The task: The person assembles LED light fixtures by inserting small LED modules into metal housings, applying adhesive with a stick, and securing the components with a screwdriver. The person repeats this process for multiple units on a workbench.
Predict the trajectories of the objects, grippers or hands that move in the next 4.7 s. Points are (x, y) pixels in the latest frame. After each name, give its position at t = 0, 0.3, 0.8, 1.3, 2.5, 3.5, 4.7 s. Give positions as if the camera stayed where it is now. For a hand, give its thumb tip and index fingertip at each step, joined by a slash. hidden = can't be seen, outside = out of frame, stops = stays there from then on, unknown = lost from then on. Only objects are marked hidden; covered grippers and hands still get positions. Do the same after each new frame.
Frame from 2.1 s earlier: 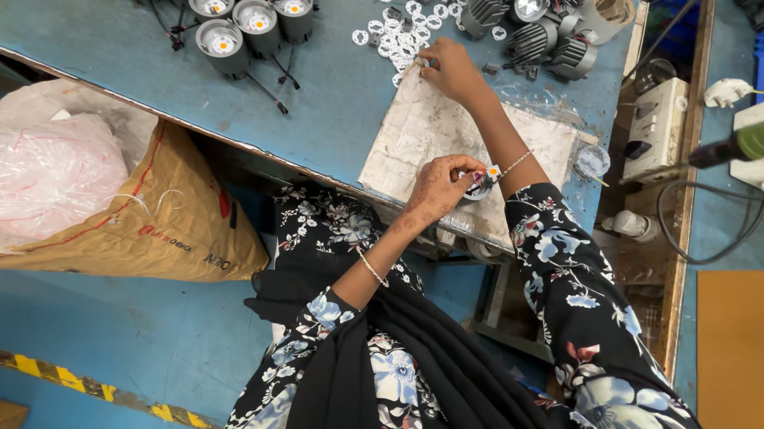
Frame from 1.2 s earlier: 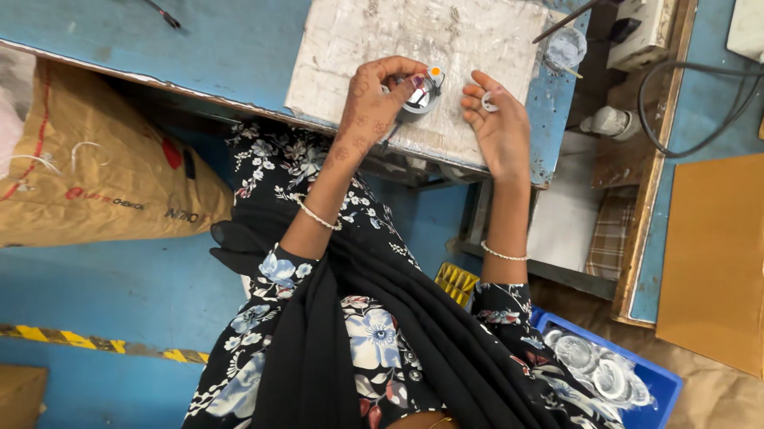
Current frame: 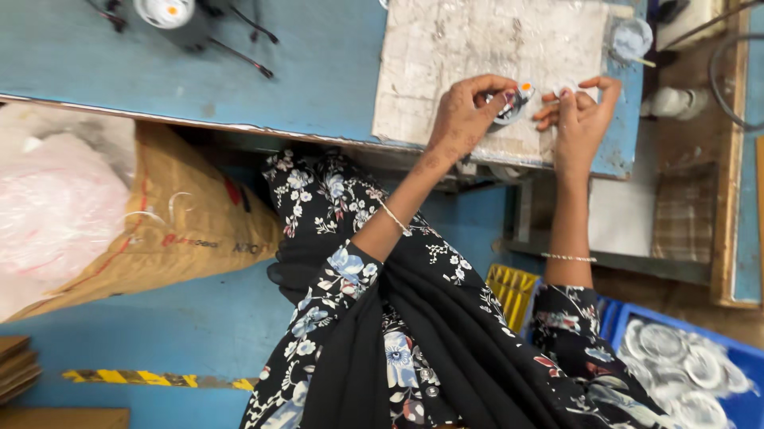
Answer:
round grey metal light housing: (504, 108) (504, 108) (520, 106) (508, 113) stops
small square LED chip with orange centre: (525, 88) (516, 83) (530, 91) (533, 99) (529, 93) (531, 91) (531, 103)
round white plastic LED holder: (569, 94) (566, 97) hidden hidden (546, 93) (532, 88) (529, 109)
right hand: (566, 86)/(584, 83) (568, 93)/(564, 86) (490, 129)/(520, 73) (537, 118)/(557, 87) (548, 98)/(557, 90) (544, 84)/(547, 89) (537, 108)/(543, 103)

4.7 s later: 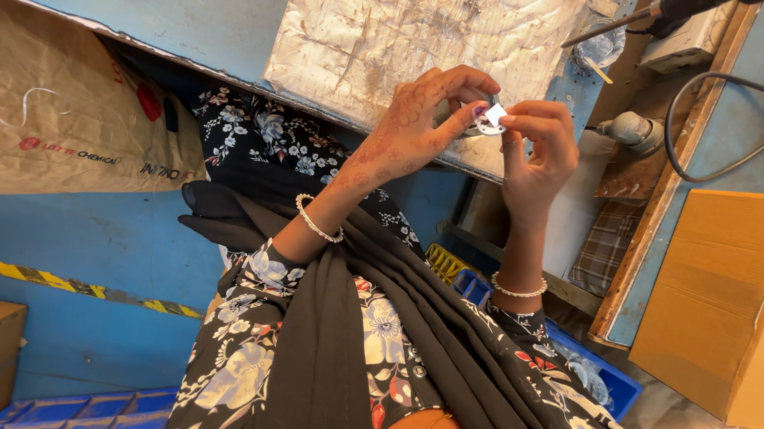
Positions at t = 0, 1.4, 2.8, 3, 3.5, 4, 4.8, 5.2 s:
small square LED chip with orange centre: (494, 114) (498, 104) (483, 94) (482, 93) (487, 97) (486, 99) (481, 100) (479, 102)
round white plastic LED holder: (491, 120) (498, 103) (483, 91) (482, 91) (486, 94) (486, 98) (481, 98) (479, 101)
left hand: (484, 111)/(491, 94) (495, 112)/(496, 95) (478, 92)/(485, 78) (475, 88)/(483, 77) (475, 99)/(485, 82) (477, 109)/(484, 88) stops
right hand: (500, 121)/(507, 118) (509, 111)/(522, 99) (490, 105)/(499, 96) (490, 101)/(499, 93) (495, 102)/(503, 96) (498, 104)/(502, 91) (482, 115)/(493, 94) (487, 111)/(493, 101)

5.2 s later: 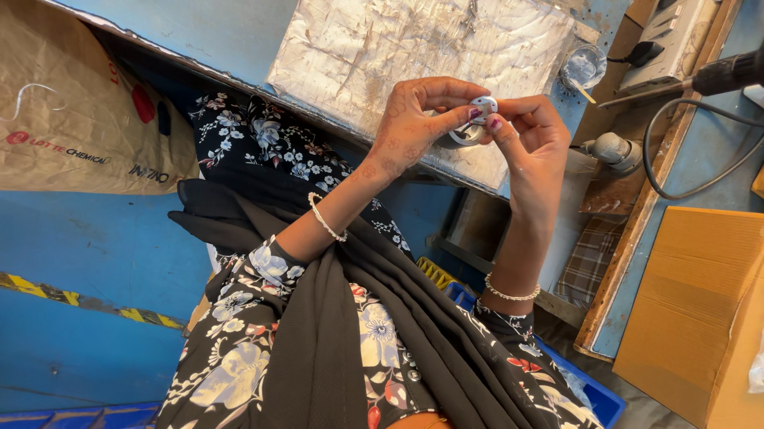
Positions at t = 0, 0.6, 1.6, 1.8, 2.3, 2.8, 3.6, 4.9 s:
small square LED chip with orange centre: (483, 110) (488, 114) (499, 120) stops
round white plastic LED holder: (483, 108) (488, 113) (499, 120) stops
thin yellowish adhesive stick: (583, 92) (583, 92) (609, 90) (613, 91) (614, 86) (608, 81) (606, 89) (599, 92)
left hand: (476, 113)/(483, 96) (481, 114)/(492, 97) (491, 121)/(494, 110) stops
right hand: (491, 118)/(497, 109) (493, 113)/(502, 109) (608, 104)/(617, 93) (610, 99)/(618, 92) (618, 90)/(614, 86) (615, 81)/(613, 83) (618, 86)/(611, 92) (611, 92)/(599, 95)

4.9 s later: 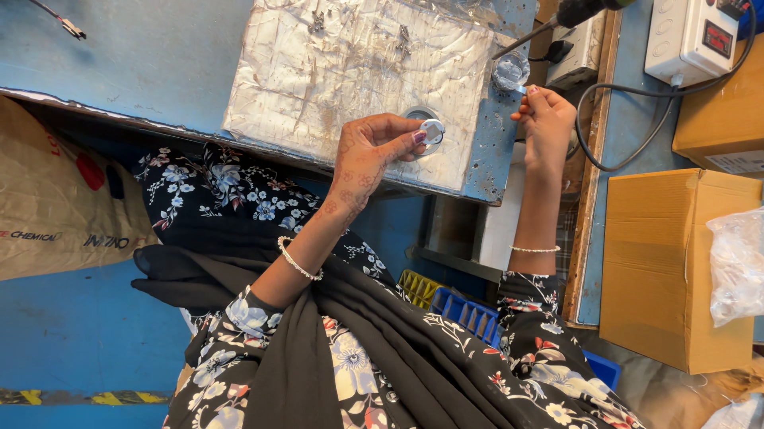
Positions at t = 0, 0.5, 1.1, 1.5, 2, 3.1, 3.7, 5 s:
thin yellowish adhesive stick: (521, 88) (464, 135) (435, 150) (434, 145) (429, 145) (443, 143) (447, 141) (443, 149)
right hand: (533, 85)/(524, 90) (485, 150)/(482, 144) (436, 168)/(442, 162) (433, 166)/(438, 157) (431, 167)/(434, 161) (457, 151)/(456, 149) (461, 153)/(465, 149) (456, 159)/(454, 162)

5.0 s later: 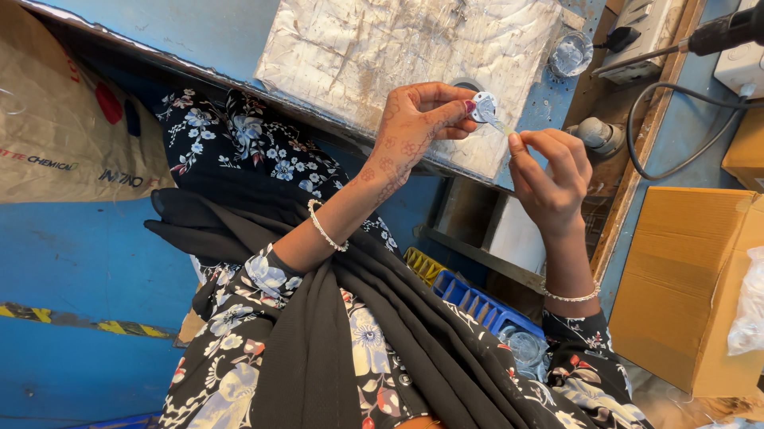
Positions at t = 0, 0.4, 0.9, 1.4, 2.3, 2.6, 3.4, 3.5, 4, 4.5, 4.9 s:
small square LED chip with orange centre: (483, 107) (484, 107) (488, 109) (494, 110) (500, 115) (499, 122) (497, 130) (496, 129) (492, 122) stops
round white plastic LED holder: (483, 107) (484, 107) (488, 109) (494, 110) (500, 115) (499, 122) (497, 130) (496, 129) (492, 122) stops
thin yellowish adhesive stick: (500, 126) (512, 121) (597, 80) stops
left hand: (465, 101)/(473, 98) (466, 103)/(473, 98) (473, 105)/(480, 99) (480, 106)/(485, 101) (483, 122)/(493, 92) (479, 134)/(491, 117) (469, 141)/(488, 132) (467, 141)/(485, 134) (473, 127)/(477, 119) stops
right hand: (511, 139)/(511, 141) (528, 132)/(527, 131) (610, 95)/(608, 87) (534, 118)/(526, 104) (516, 118)/(507, 112) (518, 119)/(506, 114) (514, 125)/(502, 120) (514, 124)/(501, 121) (510, 135)/(511, 117) (500, 130)/(505, 111) (500, 121)/(508, 109)

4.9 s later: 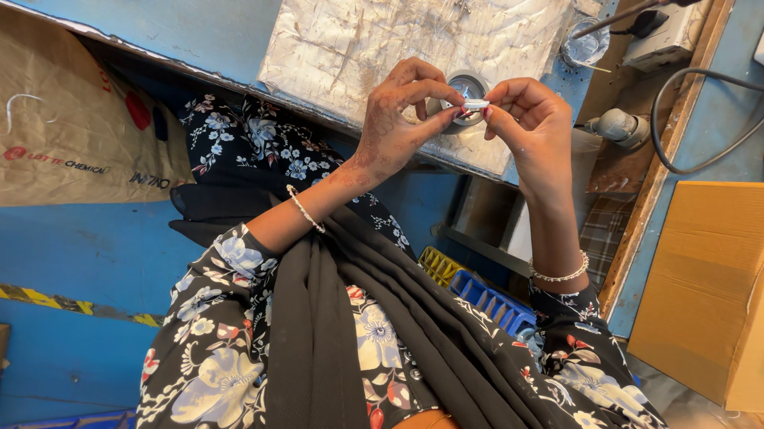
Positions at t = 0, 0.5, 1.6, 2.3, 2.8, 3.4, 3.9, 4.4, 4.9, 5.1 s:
round grey metal light housing: (466, 100) (466, 100) (466, 100) (466, 100) (466, 100) (471, 109) (473, 108) (489, 148) (464, 142) (457, 139)
small square LED chip with orange centre: (475, 105) (472, 97) (472, 99) (476, 102) (468, 107) (464, 109) (469, 109) (481, 145) (459, 140) (453, 137)
round white plastic LED holder: (475, 105) (472, 96) (472, 99) (476, 102) (468, 107) (464, 109) (469, 109) (481, 145) (459, 140) (453, 137)
left hand: (454, 114)/(458, 103) (460, 105)/(457, 98) (460, 107)/(457, 98) (461, 146)/(482, 103) (461, 150)/(465, 110) (456, 154)/(456, 114) (465, 154)/(463, 115) (471, 191)/(482, 148) (450, 177)/(452, 143) (443, 172)/(449, 141)
right hand: (485, 109)/(492, 97) (482, 100)/(485, 95) (487, 102)/(487, 99) (489, 105)/(487, 102) (481, 106)/(480, 105) (507, 95)/(502, 93) (455, 156)/(450, 152) (462, 174)/(459, 145) (457, 164)/(451, 159) (459, 174)/(470, 115)

